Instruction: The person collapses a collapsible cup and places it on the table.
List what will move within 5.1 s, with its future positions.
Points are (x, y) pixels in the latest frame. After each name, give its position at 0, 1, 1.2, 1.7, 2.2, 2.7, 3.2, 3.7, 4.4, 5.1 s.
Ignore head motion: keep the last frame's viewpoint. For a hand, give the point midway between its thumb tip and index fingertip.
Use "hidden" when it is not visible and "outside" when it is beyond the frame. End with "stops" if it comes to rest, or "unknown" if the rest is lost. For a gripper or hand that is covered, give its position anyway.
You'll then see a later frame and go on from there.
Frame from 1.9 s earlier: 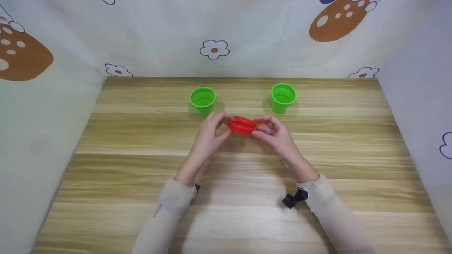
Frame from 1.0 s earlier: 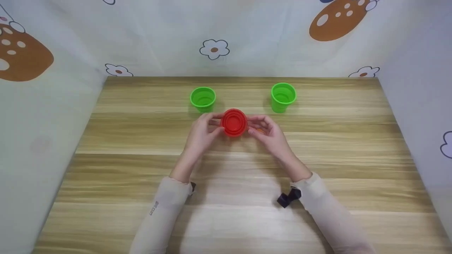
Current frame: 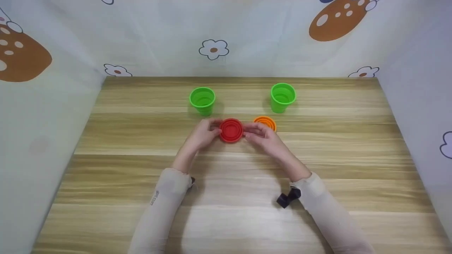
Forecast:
green collapsible cup: (282, 97) (282, 97) (282, 97) (282, 97) (282, 97) (283, 97) (280, 97) (272, 102) (260, 123) (256, 132)
left hand: (219, 128) (239, 107) (245, 102) (257, 92) (265, 93) (269, 97) (266, 95) (261, 96) (252, 116) (244, 124)
right hand: (242, 133) (266, 108) (277, 99) (296, 90) (293, 99) (288, 102) (286, 100) (280, 102) (271, 113) (263, 122)

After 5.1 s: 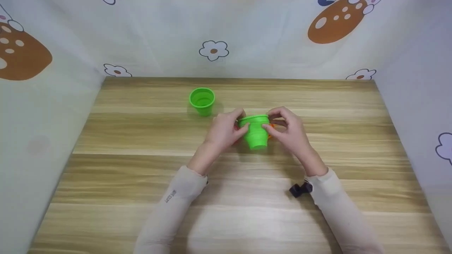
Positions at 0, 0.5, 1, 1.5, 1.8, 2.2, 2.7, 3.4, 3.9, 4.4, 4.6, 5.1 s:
green collapsible cup: (256, 131) (255, 135) (254, 135) (255, 136) (255, 136) (254, 136) (251, 131) (259, 129) (254, 126) (252, 123) (253, 122) (248, 121)

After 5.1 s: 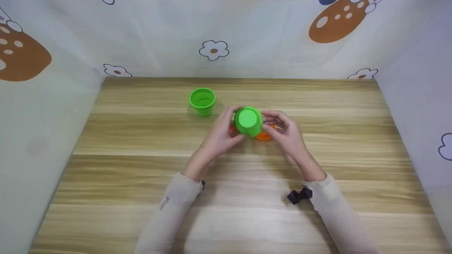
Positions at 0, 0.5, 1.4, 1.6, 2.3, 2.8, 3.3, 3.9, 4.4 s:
green collapsible cup: (249, 121) (249, 120) (249, 120) (249, 119) (253, 121) (251, 122) (251, 123) (253, 122) (253, 137)

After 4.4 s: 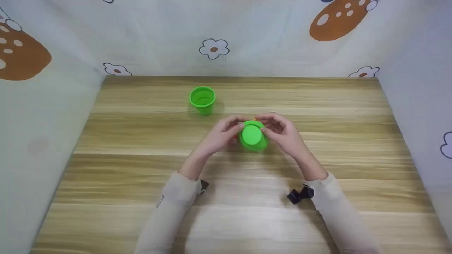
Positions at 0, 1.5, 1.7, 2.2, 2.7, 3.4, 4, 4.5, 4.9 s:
green collapsible cup: (253, 135) (251, 129) (247, 125) (249, 124) (245, 123) (251, 122) (250, 127) (250, 129) (248, 132)

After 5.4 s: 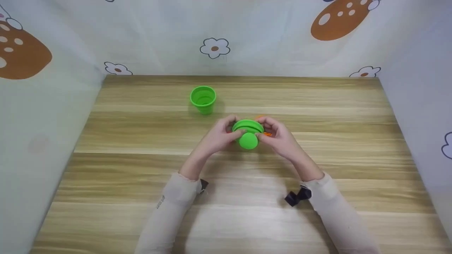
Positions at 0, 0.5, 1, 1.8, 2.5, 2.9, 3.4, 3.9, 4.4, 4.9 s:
green collapsible cup: (248, 133) (251, 131) (252, 129) (252, 127) stops

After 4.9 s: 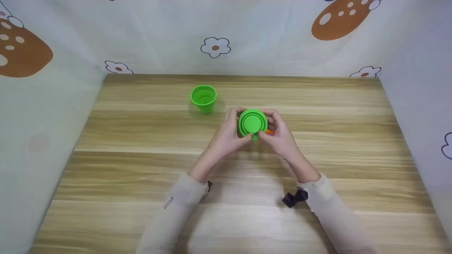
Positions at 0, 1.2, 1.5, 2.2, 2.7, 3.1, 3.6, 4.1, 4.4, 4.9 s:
green collapsible cup: (253, 123) (252, 121) (251, 121) (251, 120) (250, 119) (251, 117) (250, 108) (248, 103) (249, 103) (249, 107)
left hand: (246, 125) (239, 123) (238, 123) (237, 122) (236, 121) (236, 118) (235, 111) (235, 106) stops
right hand: (255, 125) (258, 123) (260, 124) (261, 125) (260, 122) (261, 120) (262, 111) (260, 107) stops

